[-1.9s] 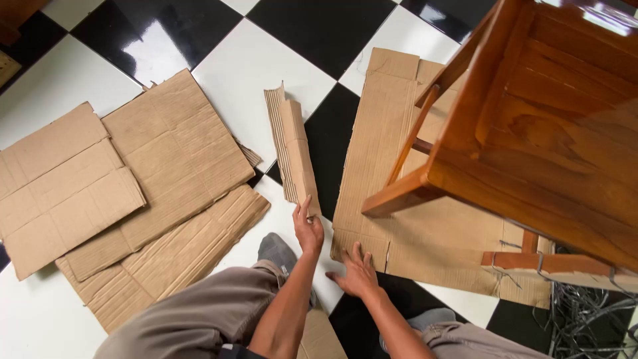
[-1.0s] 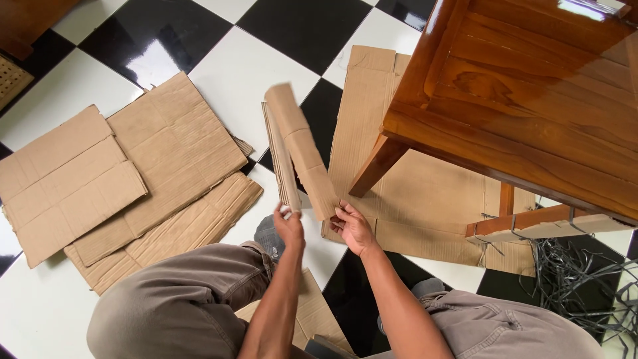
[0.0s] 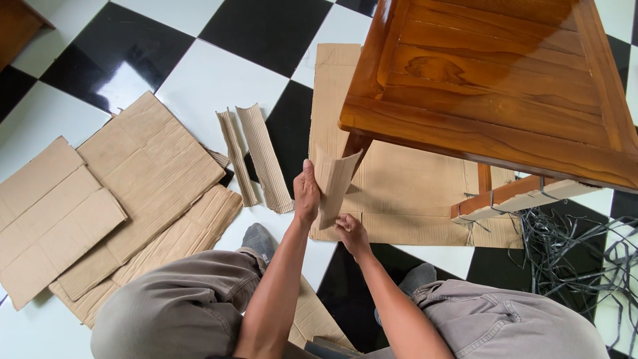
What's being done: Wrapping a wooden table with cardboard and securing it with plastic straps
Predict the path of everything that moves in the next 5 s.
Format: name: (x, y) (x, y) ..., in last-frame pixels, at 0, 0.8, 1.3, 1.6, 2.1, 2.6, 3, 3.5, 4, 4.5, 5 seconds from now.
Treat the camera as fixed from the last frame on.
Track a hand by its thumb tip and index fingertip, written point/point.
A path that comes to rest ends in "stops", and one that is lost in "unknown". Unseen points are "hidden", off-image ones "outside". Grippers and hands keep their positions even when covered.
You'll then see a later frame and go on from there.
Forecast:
glossy wooden chair: (483, 75) (483, 75) (483, 75) (470, 75) (472, 76) (470, 43) (467, 50) (468, 53) (436, 67) (409, 54) (404, 69)
curved cardboard strip: (334, 187) (352, 154) (348, 150) (348, 149) (352, 147) (360, 114) (361, 122) (380, 141) (377, 178) (368, 179) (366, 180)
large flat cardboard sheet: (404, 170) (404, 170) (404, 170) (404, 170) (404, 170) (404, 170) (393, 141) (391, 154) (377, 181) (367, 175) (365, 170)
left hand: (305, 161)/(324, 181) (337, 141)/(341, 131) (370, 161)/(350, 125) (370, 158)/(354, 130) (371, 156)/(356, 129) (384, 125)/(367, 97) (383, 133)/(367, 104) (401, 150)/(376, 128) (394, 181)/(367, 161) (385, 178)/(355, 167) (381, 186)/(351, 167)
right hand: (330, 225)/(333, 219) (343, 174)/(354, 176) (401, 155)/(419, 154) (444, 150)/(481, 145) (437, 146)/(468, 136) (455, 107)/(462, 105) (451, 119)/(462, 111) (457, 113)/(483, 121) (461, 132)/(476, 124) (456, 123)/(465, 109) (437, 153)/(435, 155)

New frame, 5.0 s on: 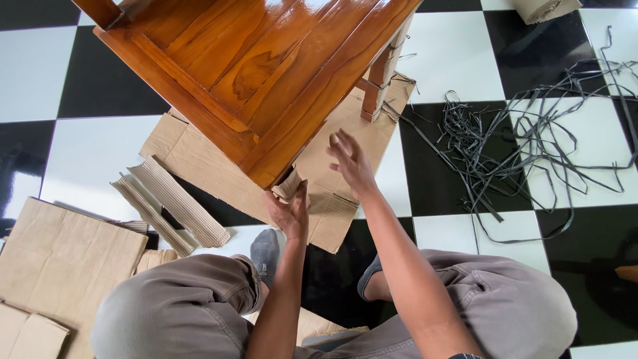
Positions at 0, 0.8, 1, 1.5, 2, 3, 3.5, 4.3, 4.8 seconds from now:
curved cardboard strip: (288, 186) (314, 193) stops
short black plastic strap: hidden hidden hidden hidden hidden hidden hidden (470, 137) (400, 169)
bundle of short black plastic straps: (462, 130) (462, 130) (462, 130) (462, 130) (462, 130) (463, 141) (446, 145) stops
left hand: (308, 182)/(272, 178) (363, 226)/(346, 214) (383, 209)/(373, 194) (375, 201)/(376, 170) (380, 201)/(381, 170) (378, 204)/(376, 173) (378, 202)/(374, 171) (408, 186)/(409, 175) (394, 173)/(398, 177)
right hand: (330, 135)/(339, 131) (382, 171)/(383, 173) (429, 161)/(431, 157) (439, 156)/(443, 150) (413, 128)/(418, 121) (454, 171)/(457, 152) (446, 153)/(448, 152) (473, 135)/(467, 131) (405, 164)/(403, 165)

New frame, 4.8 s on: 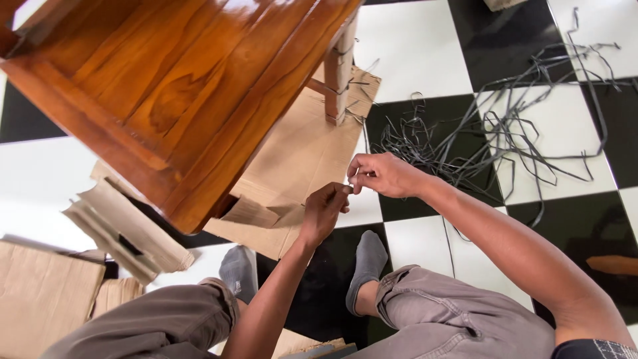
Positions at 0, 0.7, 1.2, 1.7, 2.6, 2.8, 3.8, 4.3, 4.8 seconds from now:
curved cardboard strip: (249, 212) (249, 212) (261, 199) (253, 203) (250, 208) (250, 207) (244, 214) (245, 213) (228, 202)
short black plastic strap: (351, 185) (318, 170) (280, 170) (285, 184) hidden hidden (185, 182) (194, 211) (208, 218)
left hand: (346, 189)/(352, 192) (260, 212)/(260, 208) (277, 199)/(231, 178) (271, 191)/(238, 180) (263, 205)/(244, 183) (257, 210)/(236, 173) (219, 175)/(219, 166) (210, 197)/(213, 200) (215, 202)/(215, 204)
right hand: (354, 182)/(353, 181) (328, 168)/(332, 169) (299, 172)/(299, 171) (301, 185)/(299, 186) (231, 210)/(257, 199) (235, 210)/(260, 199) (234, 213)/(261, 200) (227, 209)/(249, 203) (229, 201)/(249, 185)

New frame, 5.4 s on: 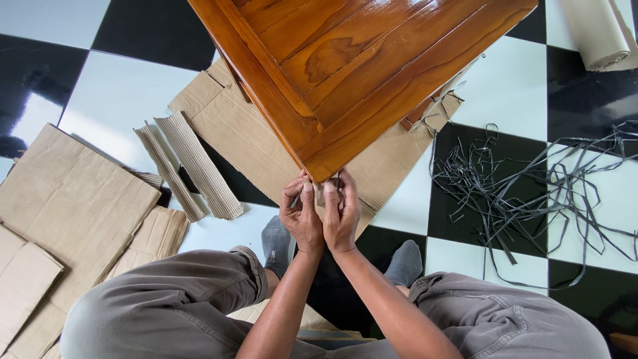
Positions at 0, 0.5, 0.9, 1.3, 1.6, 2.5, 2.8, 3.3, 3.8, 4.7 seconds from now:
left hand: (310, 183)/(309, 183) (309, 185)/(311, 189) (320, 191)/(319, 192) (316, 194)/(314, 197) (318, 197)/(316, 199) (313, 190)/(317, 195) (312, 189)/(317, 191) (316, 189)/(319, 191) (322, 188)/(323, 195) (323, 187)/(324, 192)
right hand: (326, 183)/(336, 166) (332, 183)/(329, 186) (329, 185)/(326, 190) (316, 185)/(318, 191) (312, 185)/(313, 190) (316, 188)/(319, 190) (315, 191)/(319, 190) (325, 200)/(324, 194) (332, 212)/(337, 212) (323, 201)/(330, 192)

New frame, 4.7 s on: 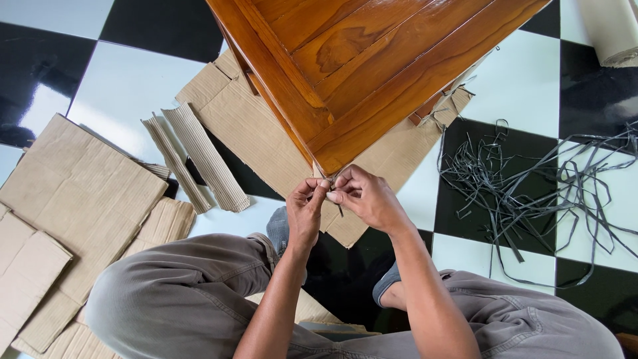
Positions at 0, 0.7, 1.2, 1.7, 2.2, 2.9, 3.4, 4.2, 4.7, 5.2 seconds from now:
left hand: (330, 181)/(331, 186) (329, 184)/(328, 192) (296, 171)/(320, 176) (316, 176)/(321, 180) (328, 188)/(325, 176) (311, 179)/(310, 181) (314, 184)/(324, 182) (313, 186)/(316, 188) (322, 192)/(330, 188) (335, 197)/(338, 186)
right hand: (330, 194)/(337, 186) (339, 191)/(333, 188) (331, 186)/(332, 187) (334, 186)/(335, 181) (334, 188)/(331, 186) (350, 185)/(347, 183) (352, 182)/(350, 181) (347, 186)/(336, 193) (355, 189)/(344, 190) (334, 201)/(330, 197)

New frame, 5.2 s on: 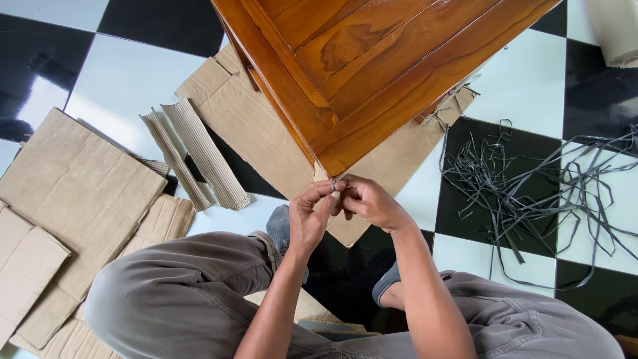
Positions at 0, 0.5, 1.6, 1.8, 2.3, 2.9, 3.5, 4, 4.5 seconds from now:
left hand: (337, 196)/(340, 185) (337, 194)/(342, 193) (324, 185)/(329, 183) (326, 184)/(330, 183) (295, 174)/(331, 180) (335, 182)/(336, 183) stops
right hand: (336, 200)/(332, 196) (331, 186)/(339, 185) (338, 182)/(338, 185) (334, 185)/(339, 184) (338, 182)/(342, 185) (342, 182)/(346, 183) (339, 181)/(340, 184) stops

